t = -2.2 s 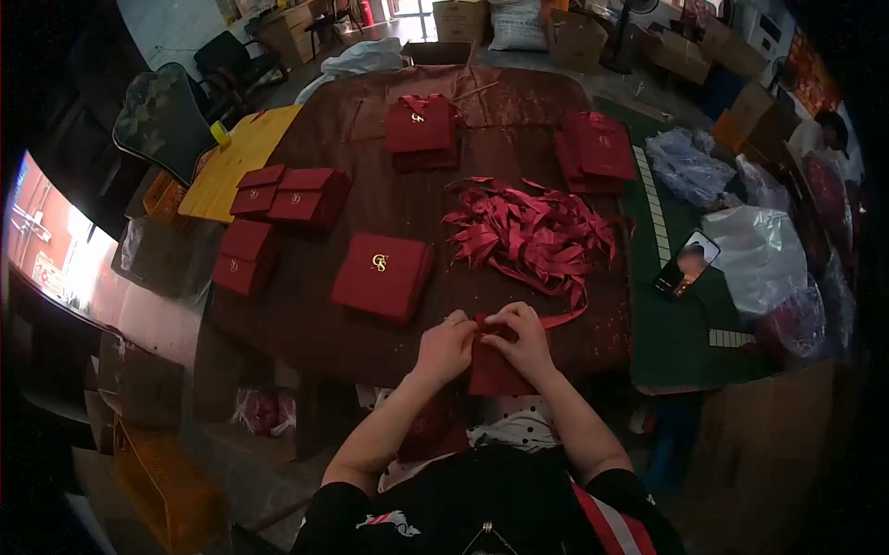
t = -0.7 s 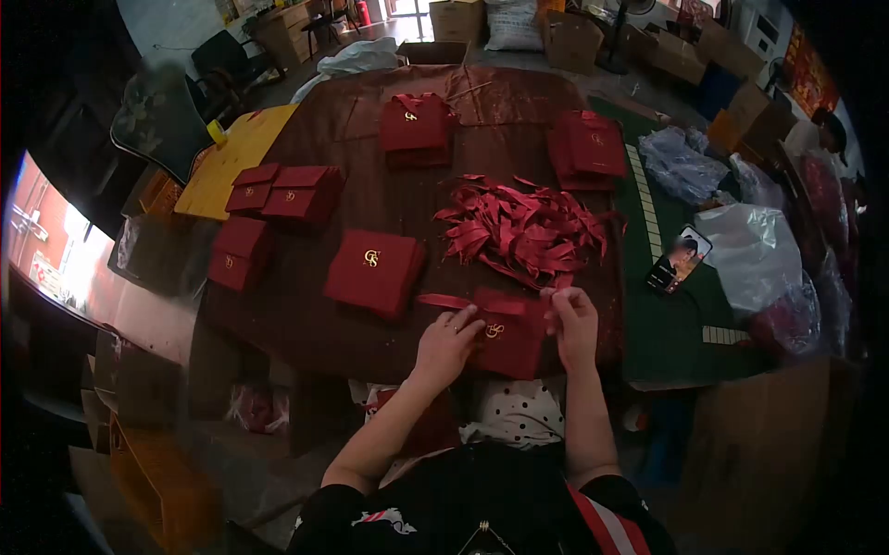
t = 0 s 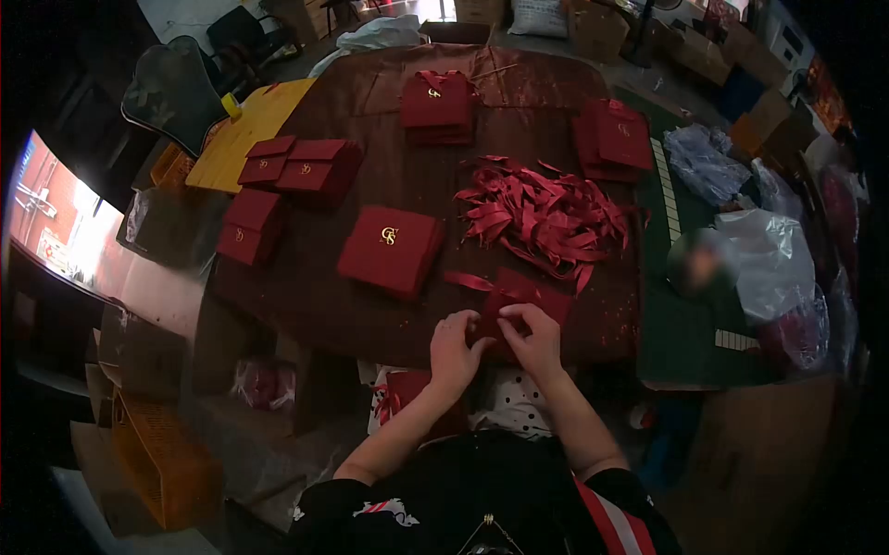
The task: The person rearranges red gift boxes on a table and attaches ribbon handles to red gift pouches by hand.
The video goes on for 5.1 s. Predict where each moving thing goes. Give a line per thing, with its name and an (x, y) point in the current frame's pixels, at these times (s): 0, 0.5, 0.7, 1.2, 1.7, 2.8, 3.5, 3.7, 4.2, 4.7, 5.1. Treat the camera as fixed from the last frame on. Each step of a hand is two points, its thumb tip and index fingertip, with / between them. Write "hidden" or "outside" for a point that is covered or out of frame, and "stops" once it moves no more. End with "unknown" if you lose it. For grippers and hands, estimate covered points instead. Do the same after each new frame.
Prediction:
red gift pouch with gold logo: (524, 311) (522, 312) (519, 311) (518, 308) (524, 310) (521, 335) (504, 318) (504, 321) (499, 323) stops
red satin ribbon: (488, 286) (486, 285) (482, 285) (481, 286) (483, 287) (460, 318) (456, 296) (455, 291) hidden hidden hidden
red satin ribbon: hidden hidden hidden hidden hidden (590, 277) (546, 298) (557, 257) (558, 284) (565, 311) (559, 310)
left hand: (491, 340)/(475, 316) (482, 337)/(477, 316) (478, 339)/(477, 316) (472, 340)/(478, 317) (478, 330)/(483, 320) (475, 344)/(483, 336) (484, 314)/(463, 288) (486, 327)/(458, 299) (481, 322)/(459, 299) (480, 324)/(462, 296) (480, 328)/(469, 297)
right hand: (502, 319)/(504, 307) (494, 337)/(494, 327) (488, 338)/(490, 329) (487, 336)/(489, 328) (493, 335)/(502, 327) (589, 304)/(583, 295) (505, 326)/(505, 316) (547, 254)/(544, 253) (507, 297)/(509, 290) (483, 306)/(487, 302) (488, 313)/(490, 308)

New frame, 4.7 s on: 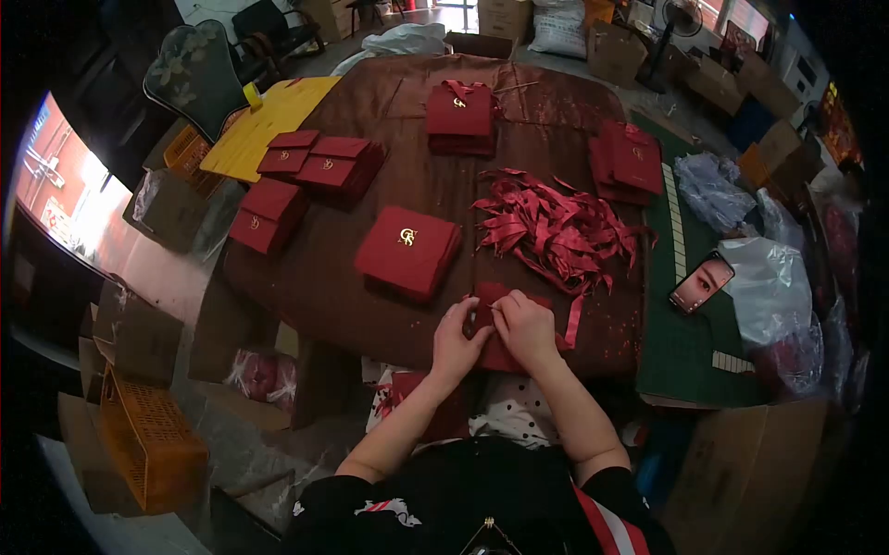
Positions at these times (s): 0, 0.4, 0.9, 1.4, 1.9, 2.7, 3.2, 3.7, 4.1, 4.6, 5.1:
red gift pouch with gold logo: (508, 330) (507, 333) (514, 340) (525, 337) (531, 330) (530, 321) (533, 313) (537, 315) (534, 314) stops
red satin ribbon: (574, 322) (568, 320) (575, 323) (478, 316) (515, 310) (510, 285) (511, 290) (514, 289) (509, 293) (500, 294) (497, 298)
left hand: (490, 329)/(475, 301) (490, 334)/(483, 303) (481, 321)/(485, 307) (442, 327)/(444, 325) (509, 362)/(504, 331) (497, 344)/(484, 317) (497, 341)/(483, 314) (498, 343)/(494, 321) (494, 345)/(493, 326) (487, 344)/(487, 326) (488, 349)/(492, 332)
right hand: (496, 312)/(500, 308) (499, 319)/(502, 314) (497, 319)/(501, 311) (510, 324)/(513, 301) (569, 315)/(574, 308) (591, 315)/(583, 294) (519, 334)/(521, 323) (510, 335)/(514, 327) (503, 337)/(505, 329) (500, 337)/(500, 330) (502, 335)/(502, 323)

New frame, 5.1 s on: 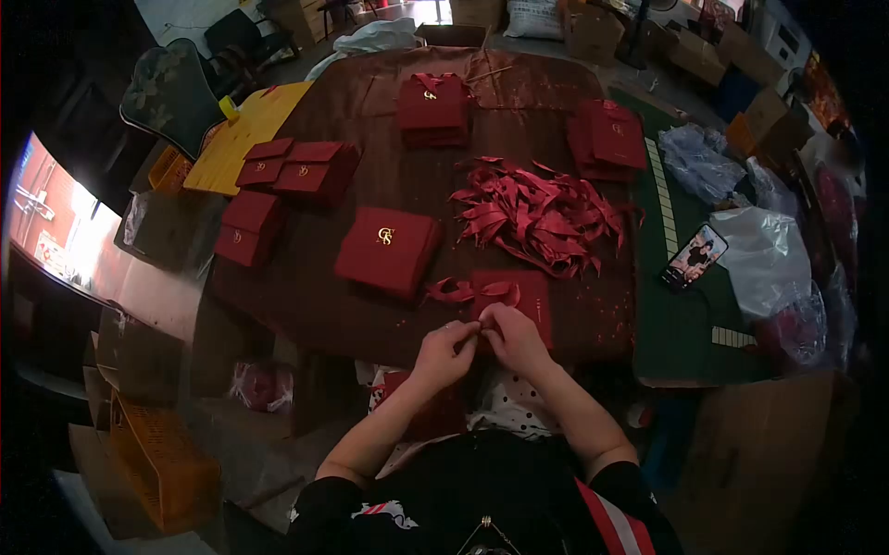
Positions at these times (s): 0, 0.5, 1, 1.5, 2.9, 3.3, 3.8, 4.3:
red gift pouch with gold logo: (514, 307) (518, 306) (518, 311) (456, 389) (438, 411) stops
red gift pouch with gold logo: (385, 248) (385, 248) (385, 248) (385, 248) (459, 321) (482, 332) (482, 329) (487, 324)
red satin ribbon: (478, 291) (477, 287) (465, 295) (395, 369) (376, 388) stops
red satin ribbon: hidden hidden hidden hidden (486, 258) (498, 297) (584, 343) (567, 343)
left hand: (475, 343)/(478, 325) (476, 329)/(478, 320) (456, 360)/(461, 317) (424, 435)/(444, 416) (490, 364)/(480, 327) (470, 322)/(451, 290) (469, 323)/(446, 298) (467, 322)/(454, 300)
right hand: (488, 328)/(487, 316) (492, 332)/(498, 304) (508, 319)/(515, 299) (530, 306)/(530, 302) (514, 266)/(520, 255) (549, 286)/(549, 285) (496, 316)/(497, 310) (477, 315)/(480, 309)

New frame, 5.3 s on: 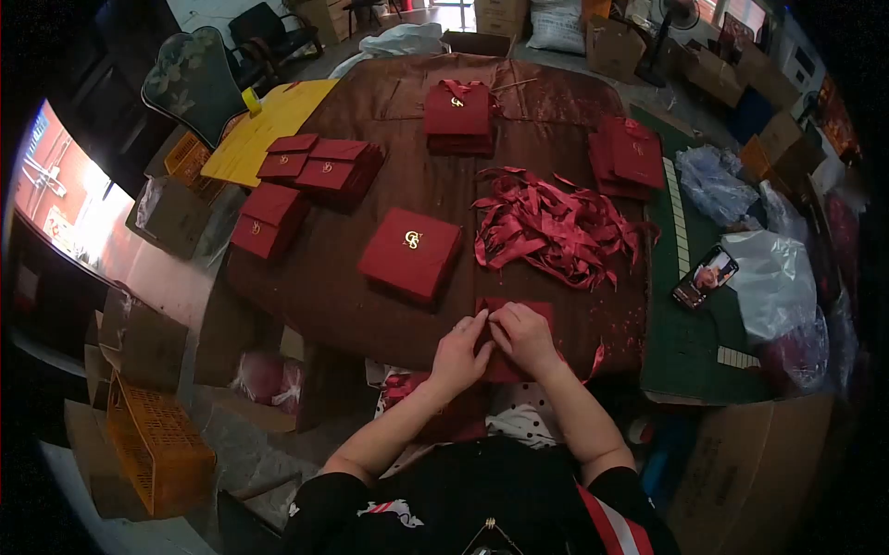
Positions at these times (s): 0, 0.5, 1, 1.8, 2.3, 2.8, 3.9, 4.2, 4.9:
red gift pouch with gold logo: (511, 340) (516, 343) (530, 334) (525, 309) (524, 308) (527, 302) (527, 308) (527, 310) (522, 319)
red satin ribbon: (592, 366) (596, 364) (482, 314) (512, 291) (506, 281) (488, 284) (479, 293) (476, 297) (463, 321)
left hand: (487, 341)/(486, 310) (483, 315)/(490, 306) (437, 326)/(439, 322) (497, 337)/(493, 318) (497, 337)/(490, 315) (494, 337)/(481, 315) (496, 344)/(490, 321) (482, 341)/(486, 325) (418, 354)/(415, 342)
right hand: (494, 323)/(498, 317) (500, 318)/(509, 315) (509, 317)/(520, 305) (576, 334)/(585, 323) (583, 307)/(579, 298) (514, 325)/(504, 313) (503, 330)/(502, 323) (504, 326)/(504, 314) (507, 324)/(517, 302)

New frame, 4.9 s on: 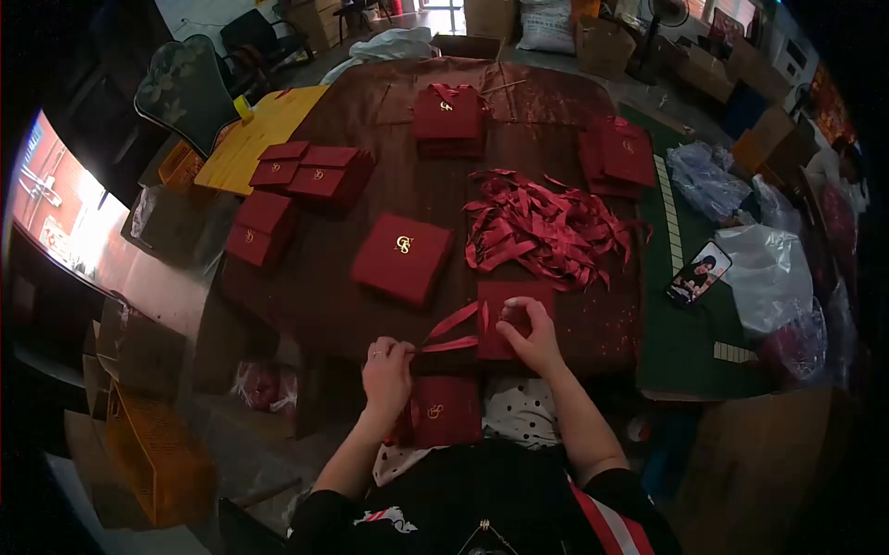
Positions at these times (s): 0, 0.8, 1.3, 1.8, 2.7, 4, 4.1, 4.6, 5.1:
red gift pouch with gold logo: (514, 321) (497, 334) (493, 306) (493, 335) (493, 334) (499, 338) stops
red satin ribbon: hidden (480, 226) (615, 275) (556, 314) (552, 315) stops
left hand: (411, 358)/(408, 346) (481, 365)/(464, 313) (455, 300)/(458, 288) (476, 297)/(469, 276) (477, 332)/(460, 308) (476, 333)/(468, 311) stops
right hand: (500, 326)/(509, 303) (470, 243)/(475, 237) (635, 282)/(649, 264) (499, 317)/(499, 313) (491, 322)/(494, 316) (484, 324)/(488, 317) stops

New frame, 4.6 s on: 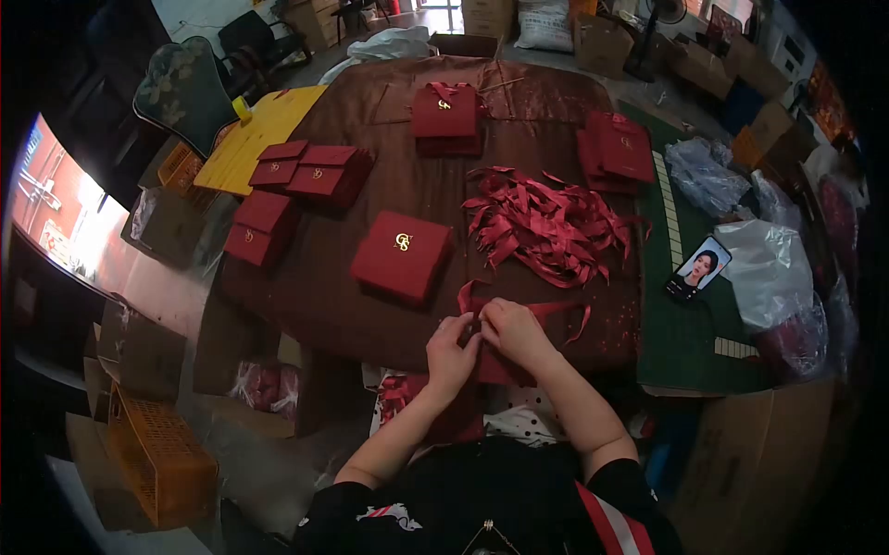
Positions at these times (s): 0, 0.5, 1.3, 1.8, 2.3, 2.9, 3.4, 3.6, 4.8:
red gift pouch with gold logo: (501, 343) (500, 339) (498, 337) (498, 341) (503, 330) (511, 327) (513, 326) (512, 327) (508, 313)
red satin ribbon: (550, 307) (548, 307) (550, 307) (547, 306) (468, 310) (491, 299) (490, 286) (492, 287) (470, 295)
left hand: (477, 335)/(471, 313) (476, 334)/(471, 310) (474, 338)/(466, 306) (463, 319)/(464, 313) (410, 332)/(409, 310) (488, 352)/(488, 331) (485, 348)/(488, 331) (485, 349)/(488, 331) (482, 340)/(462, 313)
right hand: (483, 323)/(487, 316) (481, 321)/(485, 314) (479, 317)/(479, 307) (482, 326)/(491, 294) (494, 313)/(506, 284) (566, 305)/(565, 297) (546, 291)/(545, 285) (535, 297)/(536, 291) (496, 330)/(498, 320)

